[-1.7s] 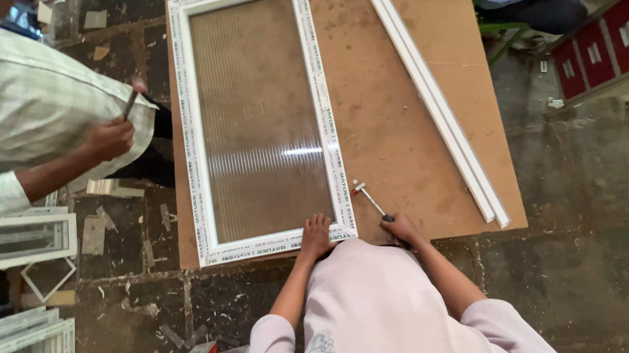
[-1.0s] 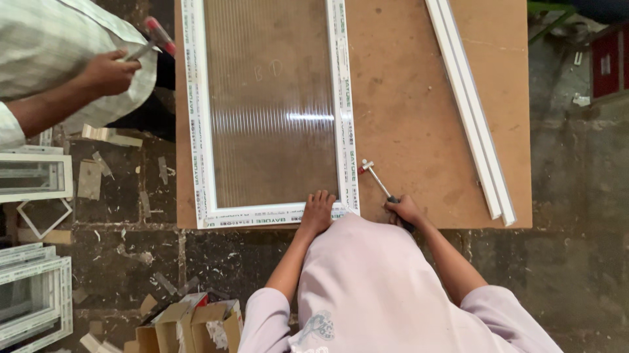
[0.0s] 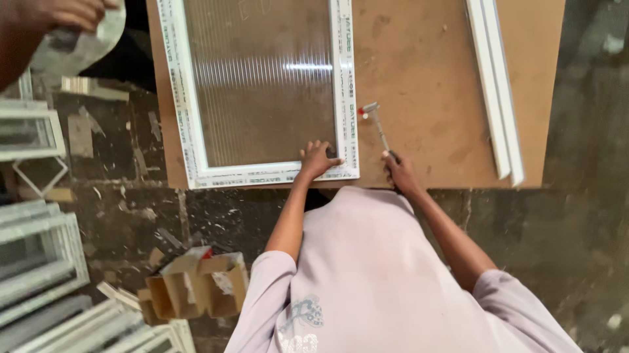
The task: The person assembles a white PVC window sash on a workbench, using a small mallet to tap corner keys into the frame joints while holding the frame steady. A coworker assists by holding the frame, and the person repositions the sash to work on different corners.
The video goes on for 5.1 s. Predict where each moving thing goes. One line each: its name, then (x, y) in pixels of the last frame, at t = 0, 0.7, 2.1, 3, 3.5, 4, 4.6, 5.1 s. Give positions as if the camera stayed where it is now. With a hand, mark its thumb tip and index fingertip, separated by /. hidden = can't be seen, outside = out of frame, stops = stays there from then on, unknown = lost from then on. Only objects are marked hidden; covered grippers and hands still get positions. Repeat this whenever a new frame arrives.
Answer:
small red-tipped mallet: (384, 144) (426, 160) (400, 135) (403, 128) (410, 124) (404, 128) stops
left hand: (343, 163)/(330, 152) (371, 121)/(370, 119) (342, 29)/outside outside outside (343, 6)/outside outside outside
right hand: (386, 156)/(385, 166) (414, 170)/(411, 177) (394, 147)/(395, 160) (395, 139)/(393, 147) stops

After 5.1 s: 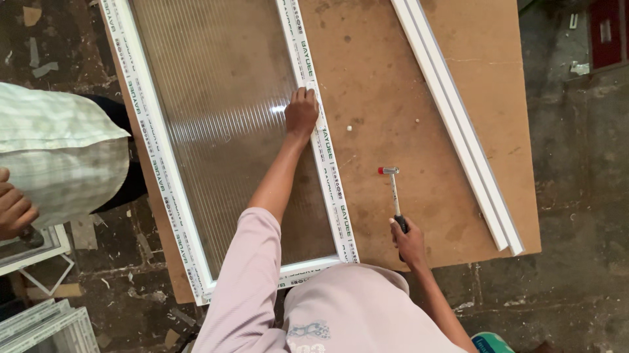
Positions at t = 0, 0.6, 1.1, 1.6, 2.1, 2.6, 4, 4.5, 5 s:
small red-tipped mallet: (397, 207) (397, 209) (387, 202) (425, 144) (410, 96) (391, 148) (398, 220) (385, 228) (388, 230)
small white plastic plug: (349, 127) hidden hidden (331, 236) (284, 254) (308, 237) (322, 232) (329, 217) (330, 222)
left hand: (317, 97)/(313, 91) (354, 141)/(356, 137) (332, 170)/(329, 164) (333, 237)/(331, 233) (292, 249)/(291, 246) (319, 235)/(318, 233) (328, 228)/(329, 218) (334, 218)/(334, 211) (332, 222)/(337, 214)
right hand: (391, 220)/(393, 228) (391, 221)/(393, 230) (384, 218)/(387, 226) (407, 157)/(414, 161) (412, 103)/(415, 102) (375, 162)/(380, 165) (387, 237)/(396, 241) (379, 246)/(387, 248) (382, 248)/(389, 249)

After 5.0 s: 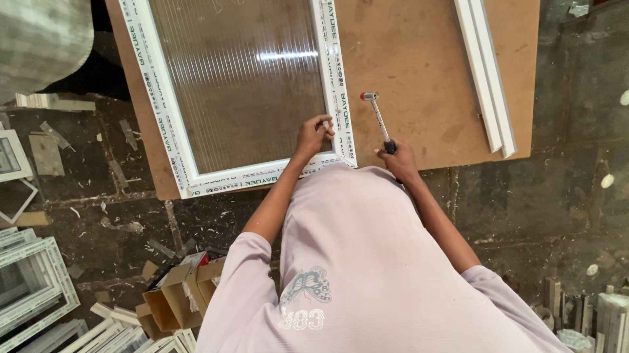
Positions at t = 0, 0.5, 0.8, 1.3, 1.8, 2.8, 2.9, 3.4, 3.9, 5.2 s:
small red-tipped mallet: (384, 132) (386, 136) (386, 136) (383, 137) (383, 137) (382, 138) (380, 138) (370, 137) (370, 137) (372, 129)
left hand: (327, 124)/(332, 117) (340, 112)/(338, 103) (343, 115)/(342, 106) stops
right hand: (377, 151)/(384, 153) (379, 155)/(386, 156) (379, 155)/(386, 157) (377, 156)/(385, 157) (378, 156)/(385, 157) (377, 157)/(385, 158) (376, 155)/(385, 158) (371, 144)/(381, 154) (370, 144)/(379, 151) (375, 138)/(384, 145)

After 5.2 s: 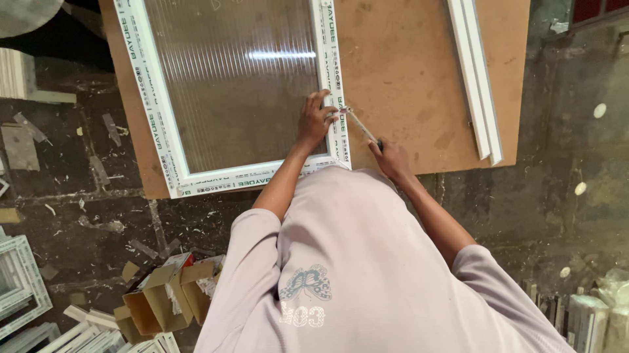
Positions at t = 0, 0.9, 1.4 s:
small red-tipped mallet: (367, 133) (400, 135) (391, 141)
left hand: (337, 120)/(335, 112) (327, 112)/(320, 98) (326, 134)/(321, 121)
right hand: (370, 142)/(378, 149) (394, 143)/(393, 154) (388, 151)/(391, 162)

